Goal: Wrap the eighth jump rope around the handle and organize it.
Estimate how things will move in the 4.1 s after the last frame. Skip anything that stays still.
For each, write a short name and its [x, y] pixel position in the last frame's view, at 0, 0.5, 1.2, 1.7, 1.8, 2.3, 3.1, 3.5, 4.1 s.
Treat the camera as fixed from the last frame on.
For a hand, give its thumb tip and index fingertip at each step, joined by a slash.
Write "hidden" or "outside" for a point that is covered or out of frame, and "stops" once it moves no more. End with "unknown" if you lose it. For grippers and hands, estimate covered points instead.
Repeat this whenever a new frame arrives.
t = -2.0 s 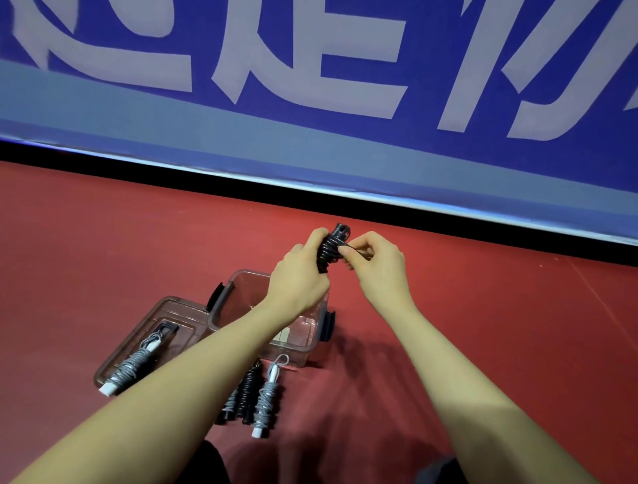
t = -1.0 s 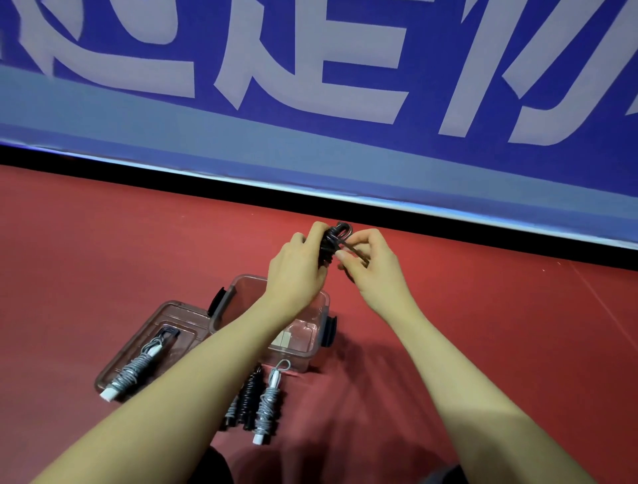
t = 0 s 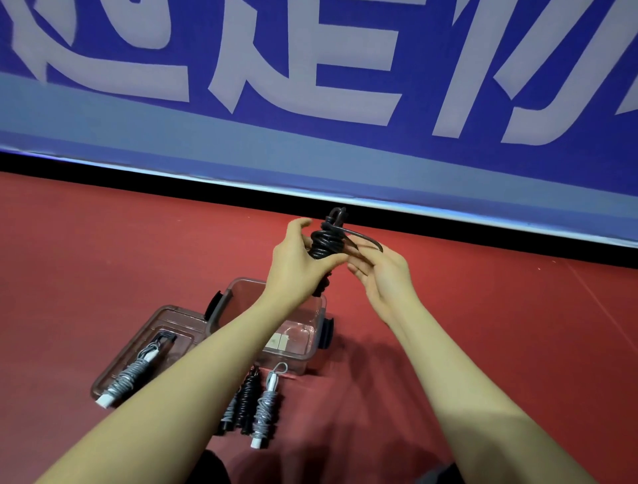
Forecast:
black jump rope: [325, 253] [324, 252] [320, 250] [330, 254] [330, 254] [338, 248] [330, 258] [337, 261] [329, 260]
left hand: [346, 251]/[318, 220] [336, 256]/[336, 216] [327, 246]/[317, 223] [349, 262]/[343, 218] [349, 262]/[338, 210] [338, 252]/[332, 206] [347, 267]/[327, 244] [348, 263]/[336, 211] [344, 265]/[342, 239]
right hand: [354, 248]/[347, 235] [345, 249]/[340, 237] [339, 240]/[334, 241] [355, 232]/[352, 240] [354, 233]/[353, 240] [353, 231]/[354, 237] [355, 240]/[346, 230] [360, 240]/[354, 233] [351, 241]/[345, 236]

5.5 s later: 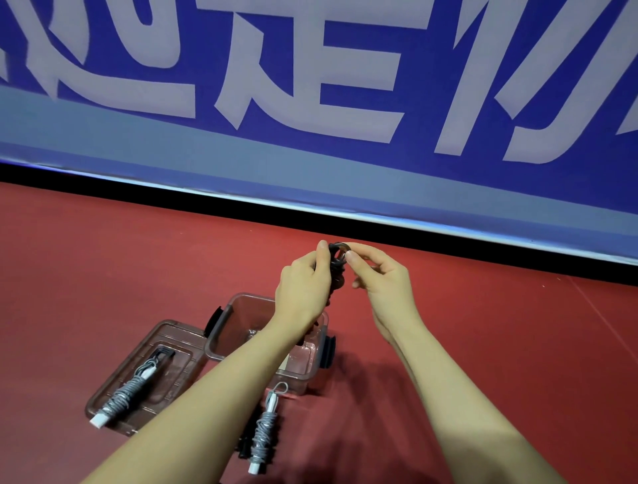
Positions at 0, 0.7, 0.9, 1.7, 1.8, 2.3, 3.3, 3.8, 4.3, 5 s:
black jump rope: [334, 278] [335, 278] [331, 289] [332, 296] [333, 295] [340, 293] [332, 283] [330, 292] [339, 274] [326, 276]
left hand: [324, 238]/[341, 269] [322, 238]/[330, 276] [340, 235]/[350, 275] [354, 256]/[346, 270] [357, 261]/[343, 271] [354, 259]/[360, 263] [358, 250]/[353, 253] [355, 252]/[340, 259] [343, 282]/[336, 238] [322, 288]/[316, 268]
right hand: [345, 255]/[343, 243] [342, 261]/[341, 260] [342, 264]/[343, 261] [347, 267]/[352, 265] [348, 266]/[353, 264] [358, 257]/[363, 258] [357, 252]/[355, 254] [355, 261]/[347, 247] [356, 259]/[359, 257] [351, 267]/[349, 264]

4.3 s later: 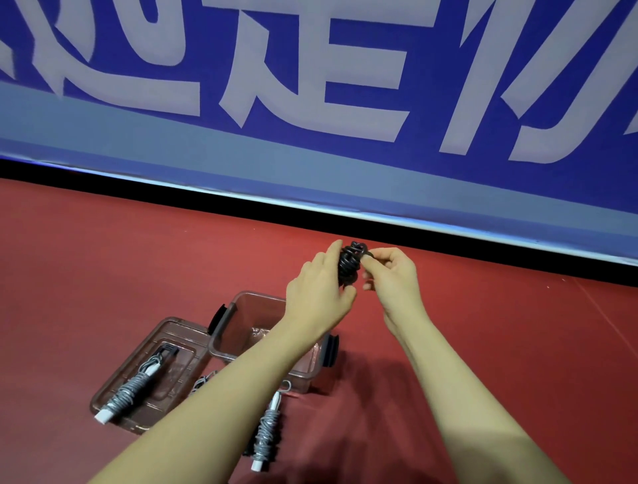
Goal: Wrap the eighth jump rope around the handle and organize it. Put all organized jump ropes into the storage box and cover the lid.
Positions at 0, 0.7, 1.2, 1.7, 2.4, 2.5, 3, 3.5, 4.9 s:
black jump rope: [344, 272] [331, 275] [347, 278] [340, 288] [247, 343] [243, 361] [233, 391] [225, 376] [259, 339]
gray jump rope with white handles: [266, 430] [266, 430] [266, 430] [266, 430] [266, 430] [266, 430] [267, 431] [261, 420] [267, 346]
left hand: [348, 280]/[342, 237] [327, 287]/[321, 267] [346, 293]/[344, 271] [351, 287]/[357, 246] [259, 337]/[256, 309] [254, 353]/[248, 329] [243, 378]/[234, 359] [236, 363]/[227, 342] [254, 342]/[255, 326]
right hand: [361, 258]/[364, 256] [357, 265]/[354, 262] [378, 241]/[365, 249] [371, 252]/[362, 254] [285, 337]/[278, 347] [280, 364]/[278, 385] [253, 421]/[271, 415] [254, 402]/[263, 410] [262, 348]/[263, 341]

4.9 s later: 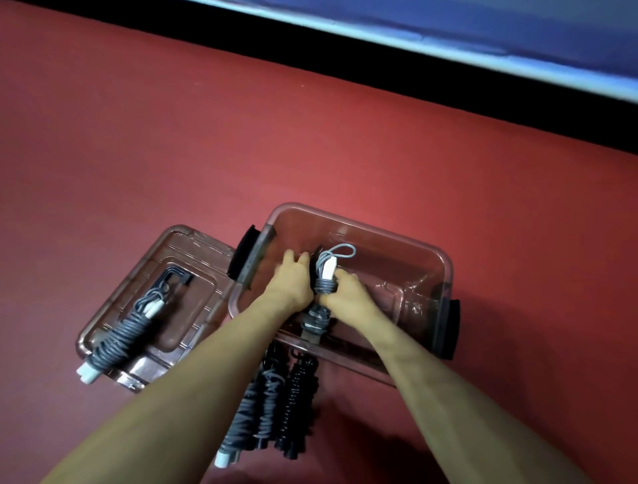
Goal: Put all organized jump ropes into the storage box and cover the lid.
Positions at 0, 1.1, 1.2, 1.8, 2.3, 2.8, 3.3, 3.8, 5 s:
black jump rope: [310, 277] [295, 288] stops
gray jump rope with black handles: hidden hidden hidden [219, 361] [204, 365] [207, 343] [354, 288] [356, 300] [341, 319]
gray jump rope with white handles: [242, 417] [242, 417] [242, 417] [242, 390] [244, 401] [289, 365] [380, 308] [370, 313] [380, 296]
left hand: [304, 286]/[304, 257] [277, 282]/[274, 274] [257, 298]/[254, 286] [211, 381]/[207, 349] [208, 386]/[188, 345] [232, 366]/[203, 292] [369, 307]/[350, 251] [352, 314]/[351, 276] [264, 392]/[259, 367]
right hand: [316, 298]/[317, 285] [320, 291]/[317, 290] [308, 305]/[303, 310] [223, 391]/[260, 357] [215, 404]/[238, 377] [256, 370]/[279, 366] [373, 303]/[400, 286] [368, 311]/[389, 291] [298, 390]/[304, 392]

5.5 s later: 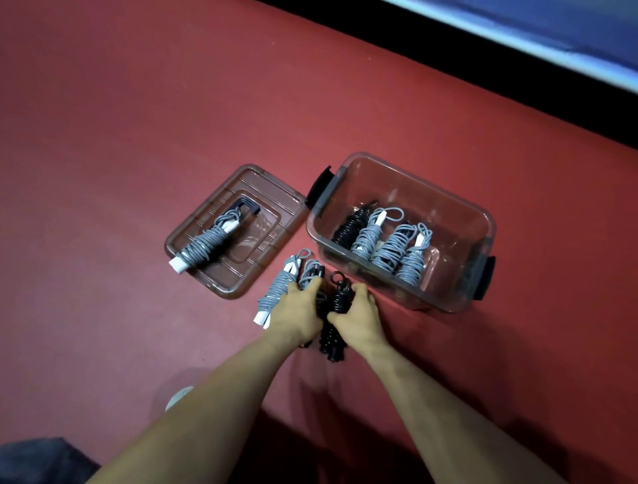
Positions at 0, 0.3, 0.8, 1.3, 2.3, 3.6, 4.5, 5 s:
gray jump rope with black handles: [310, 297] [291, 292] [362, 204] [359, 210] [350, 222] stops
black jump rope: [337, 318] [326, 318] [394, 237] [380, 231] stops
gray jump rope with white handles: [277, 291] [277, 291] [277, 291] [277, 291] [277, 291] [355, 229] [427, 260] [426, 262]
gray jump rope with white handles: [203, 245] [203, 245] [203, 245] [203, 245] [203, 245] [296, 197] [411, 242] [408, 247]
left hand: [323, 315]/[321, 288] [310, 311]/[306, 275] [365, 230]/[377, 179] [360, 227]/[375, 201] [268, 227]/[260, 216] [310, 212]/[302, 163] [417, 264]/[417, 221] [410, 255]/[410, 218]
right hand: [330, 315]/[346, 293] [318, 319]/[324, 286] [385, 229]/[409, 197] [373, 231]/[395, 214] [288, 248]/[292, 251] [344, 223]/[367, 171] [433, 256]/[431, 234] [435, 254]/[428, 243]

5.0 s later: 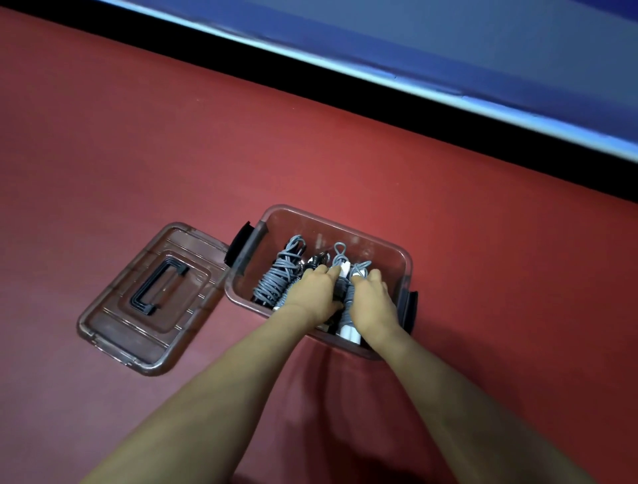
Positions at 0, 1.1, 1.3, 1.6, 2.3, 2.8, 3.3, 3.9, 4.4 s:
gray jump rope with white handles: [337, 291] [323, 298] [323, 298] [323, 298] hidden hidden hidden hidden hidden
translucent box lid with handle: [158, 297] [155, 292] [140, 289] [132, 228] [323, 279] [319, 284] [319, 281] stops
left hand: [339, 299]/[337, 261] [179, 332]/[174, 325] [161, 332]/[154, 321] [150, 296]/[138, 282] [263, 295]/[284, 278] [275, 316]/[278, 291] [359, 321]/[369, 273] [360, 318]/[367, 274] [258, 251]/[236, 225]
right hand: [362, 296]/[355, 285] [206, 311]/[194, 302] [191, 306]/[180, 297] [190, 271]/[175, 256] [308, 319]/[306, 300] [291, 324]/[303, 315] [378, 305]/[415, 305] [394, 303]/[407, 291] [270, 267]/[278, 229]

